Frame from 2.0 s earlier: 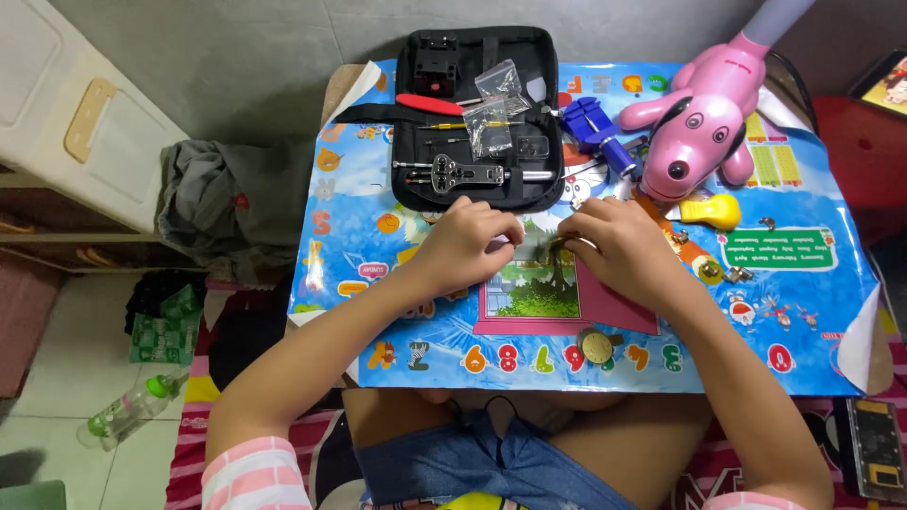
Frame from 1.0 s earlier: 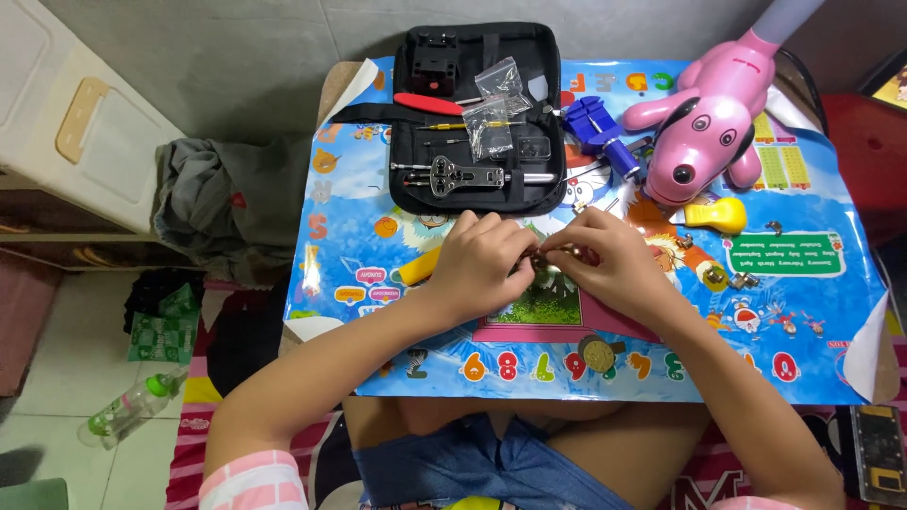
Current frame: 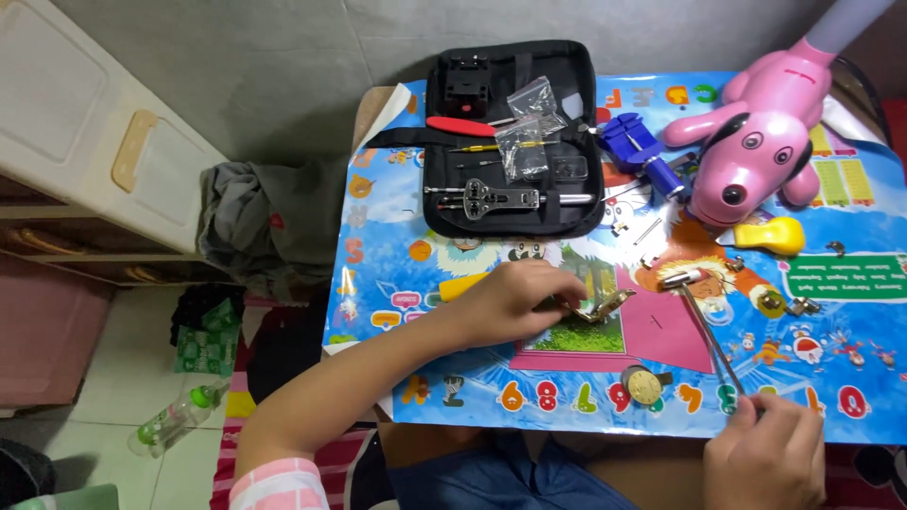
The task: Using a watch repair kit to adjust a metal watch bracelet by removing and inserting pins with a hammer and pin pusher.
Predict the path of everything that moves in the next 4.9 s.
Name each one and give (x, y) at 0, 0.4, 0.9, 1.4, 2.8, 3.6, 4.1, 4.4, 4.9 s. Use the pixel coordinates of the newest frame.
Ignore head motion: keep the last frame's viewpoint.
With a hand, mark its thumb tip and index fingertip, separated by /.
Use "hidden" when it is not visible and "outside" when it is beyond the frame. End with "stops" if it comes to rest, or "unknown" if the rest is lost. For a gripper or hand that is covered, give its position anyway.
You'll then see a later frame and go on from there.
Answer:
small metal hammer: (710, 340) (696, 360) (720, 359) (656, 363) (682, 395) (617, 367) (634, 374) (617, 370) (618, 370)
left hand: (563, 309)/(580, 304) (569, 300)/(568, 296) (575, 317)/(564, 314) (579, 318)/(567, 317) (584, 319)/(562, 321) (578, 317)/(556, 320) stops
right hand: (749, 397)/(762, 403) (711, 415)/(722, 415) (726, 427)/(755, 398) (679, 433)/(679, 394) (699, 444)/(687, 434) (645, 420)/(649, 419) (657, 434)/(656, 429) (643, 423)/(646, 417) (642, 433)/(642, 414)

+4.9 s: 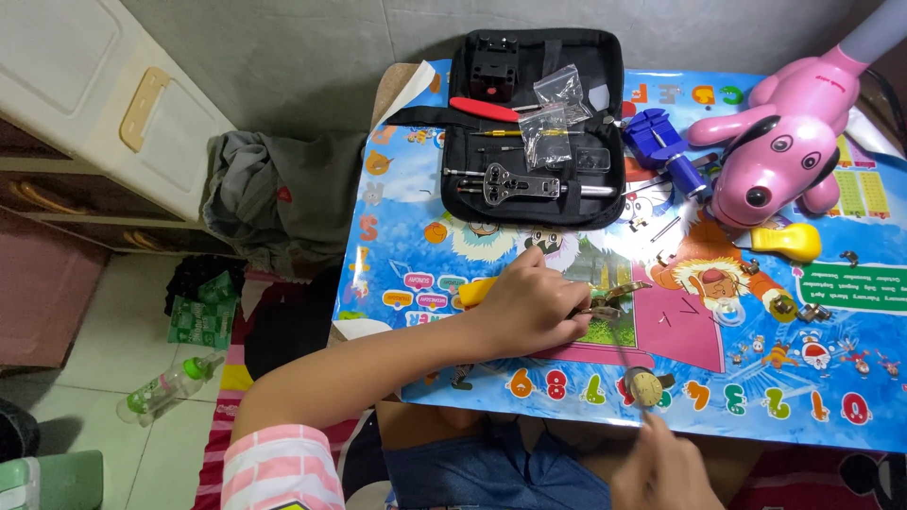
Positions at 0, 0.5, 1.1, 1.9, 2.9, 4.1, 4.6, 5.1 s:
right hand: (647, 429)/(648, 411) (643, 440)/(645, 431) (637, 419)/(639, 414) (646, 426)/(650, 420) (661, 436)/(672, 433) (640, 436)/(647, 434) (625, 427)/(632, 423) (635, 430)/(644, 422)

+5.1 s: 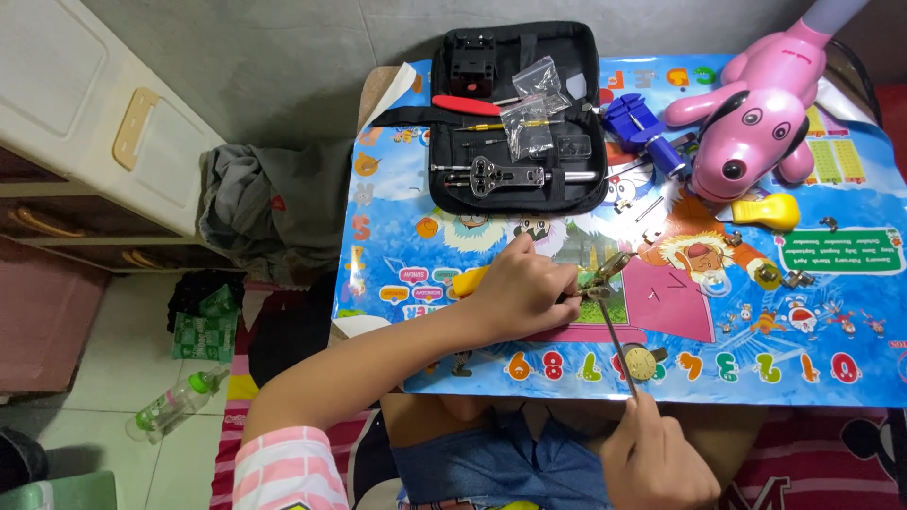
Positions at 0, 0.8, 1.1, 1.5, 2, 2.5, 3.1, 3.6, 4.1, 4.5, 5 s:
gold watch case with metal bracelet: (607, 272) (616, 290) (610, 289) (611, 290) (607, 290) (582, 294) stops
small metal hammer: (616, 344) (669, 353) (634, 348) (630, 342) (647, 343) (662, 343) (607, 366) (593, 362) stops
left hand: (572, 297)/(556, 298) (599, 294)/(594, 290) (596, 285)/(592, 285) (594, 285)/(589, 285) (591, 290)/(583, 289) (563, 307)/(556, 300) (567, 310)/(560, 304) (567, 312)/(559, 302) (568, 315)/(559, 303) stops
right hand: (630, 399)/(639, 392) (675, 407)/(675, 398) (641, 401)/(644, 393) (634, 398)/(635, 390) (650, 402)/(654, 390) (667, 399)/(669, 392) (617, 422)/(625, 406) (608, 415)/(609, 402) stops

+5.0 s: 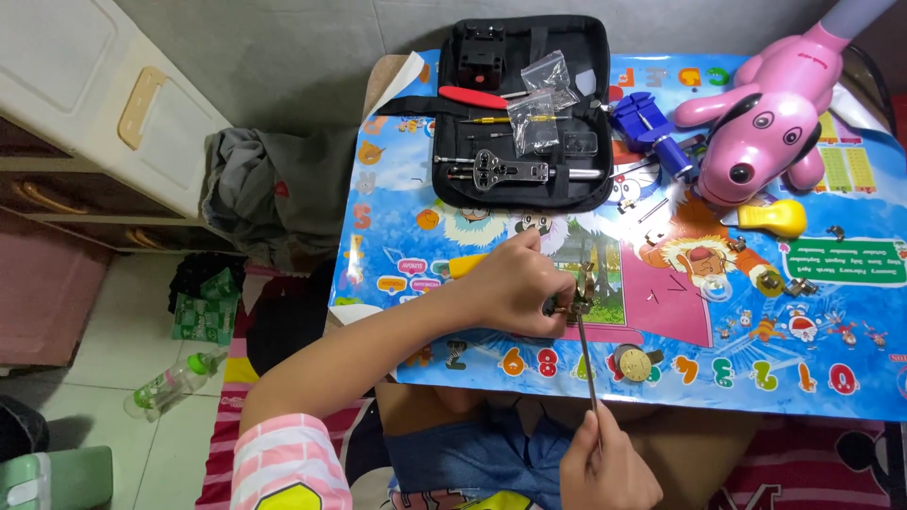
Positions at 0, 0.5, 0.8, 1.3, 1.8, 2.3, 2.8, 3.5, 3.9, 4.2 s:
gold watch case with metal bracelet: (584, 288) (584, 286) (584, 289) (577, 294) (591, 314) (587, 256) (599, 247) (603, 234) (612, 238) (605, 238)
small metal hammer: (585, 358) (592, 365) (584, 372) (723, 390) (708, 319) stops
left hand: (561, 318)/(553, 306) (561, 320)/(552, 306) (563, 323)/(552, 307) (569, 318)/(568, 313) (579, 322)/(580, 324) (564, 254)/(568, 245) (566, 243)/(573, 239) (568, 245)/(574, 240) (581, 255)/(583, 249) (565, 248)/(568, 245)
right hand: (596, 418)/(604, 409) (608, 415)/(613, 407) (601, 418)/(606, 403) (734, 439)/(724, 437) (669, 350)/(711, 310) (597, 269)/(586, 263) (622, 247)/(603, 249) (626, 233)/(611, 230) (643, 232)/(615, 235) (641, 242)/(612, 237)

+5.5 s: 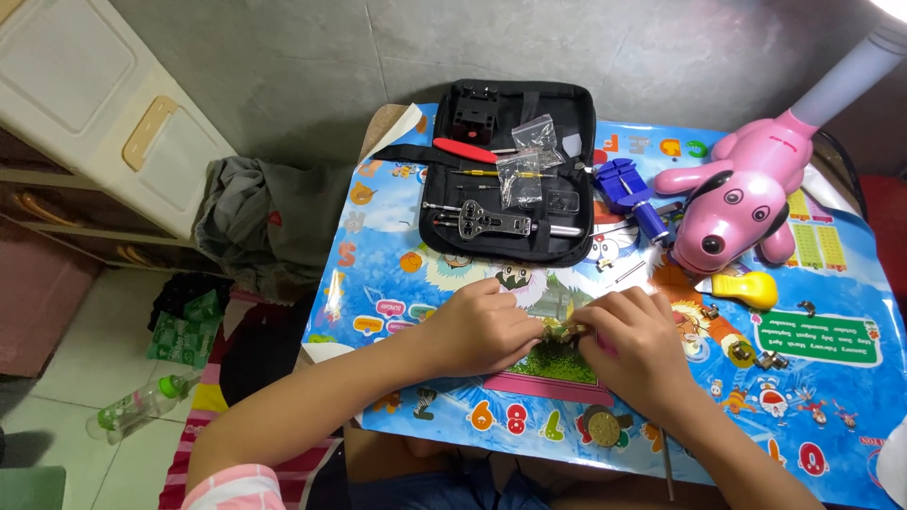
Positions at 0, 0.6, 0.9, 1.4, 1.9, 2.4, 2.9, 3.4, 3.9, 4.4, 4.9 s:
small metal bracelet link: hidden hidden hidden hidden hidden hidden hidden (720, 359) (707, 369) (642, 368) (538, 339)
left hand: (537, 334)/(517, 336) (528, 327)/(525, 326) (528, 329)/(525, 324) (530, 330)/(532, 326) (531, 333)/(536, 329) (536, 340)/(576, 334) (532, 359)/(578, 345) (534, 359)/(574, 350) (541, 369)/(570, 373) (546, 370)/(532, 368) (531, 345)/(529, 349)
right hand: (590, 326)/(576, 322) (593, 325)/(584, 312) (592, 329)/(580, 314) (582, 336)/(593, 336) (611, 308)/(614, 297) (756, 334)/(755, 320) (732, 375)/(752, 344) (717, 369)/(725, 355) (718, 377)/(712, 368) (647, 372)/(699, 354) (544, 358)/(562, 323)

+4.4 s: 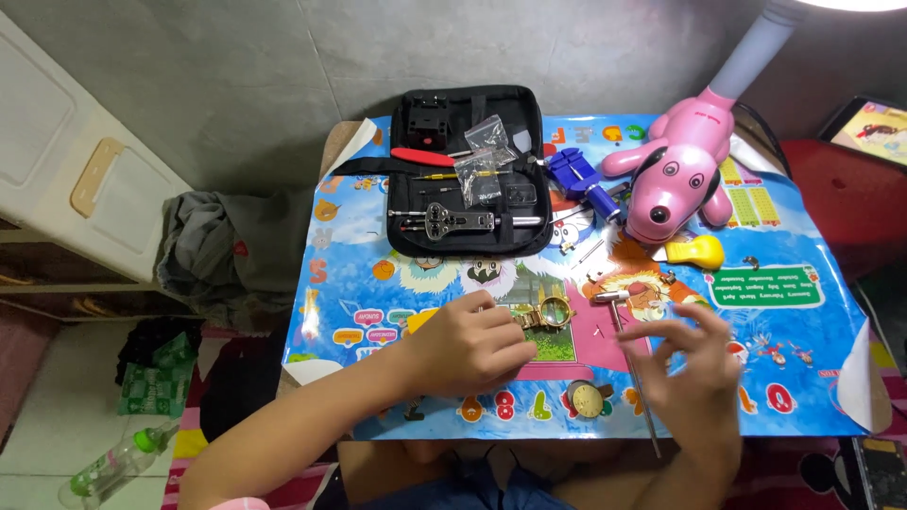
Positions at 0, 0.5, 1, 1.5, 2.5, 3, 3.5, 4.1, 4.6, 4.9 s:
small metal bracelet link: (621, 339) (521, 327) (530, 316) (500, 335) hidden hidden hidden (504, 330) stops
left hand: (532, 353)/(518, 353) (515, 333)/(513, 337) (519, 322)/(524, 317) (499, 329)/(480, 332) (509, 345)/(505, 332) (508, 344)/(504, 331) (504, 343)/(501, 328) (501, 336)/(495, 325) stops
right hand: (626, 343)/(669, 317) (529, 345)/(542, 309) (549, 310)/(566, 283) (594, 261)/(593, 258) unknown

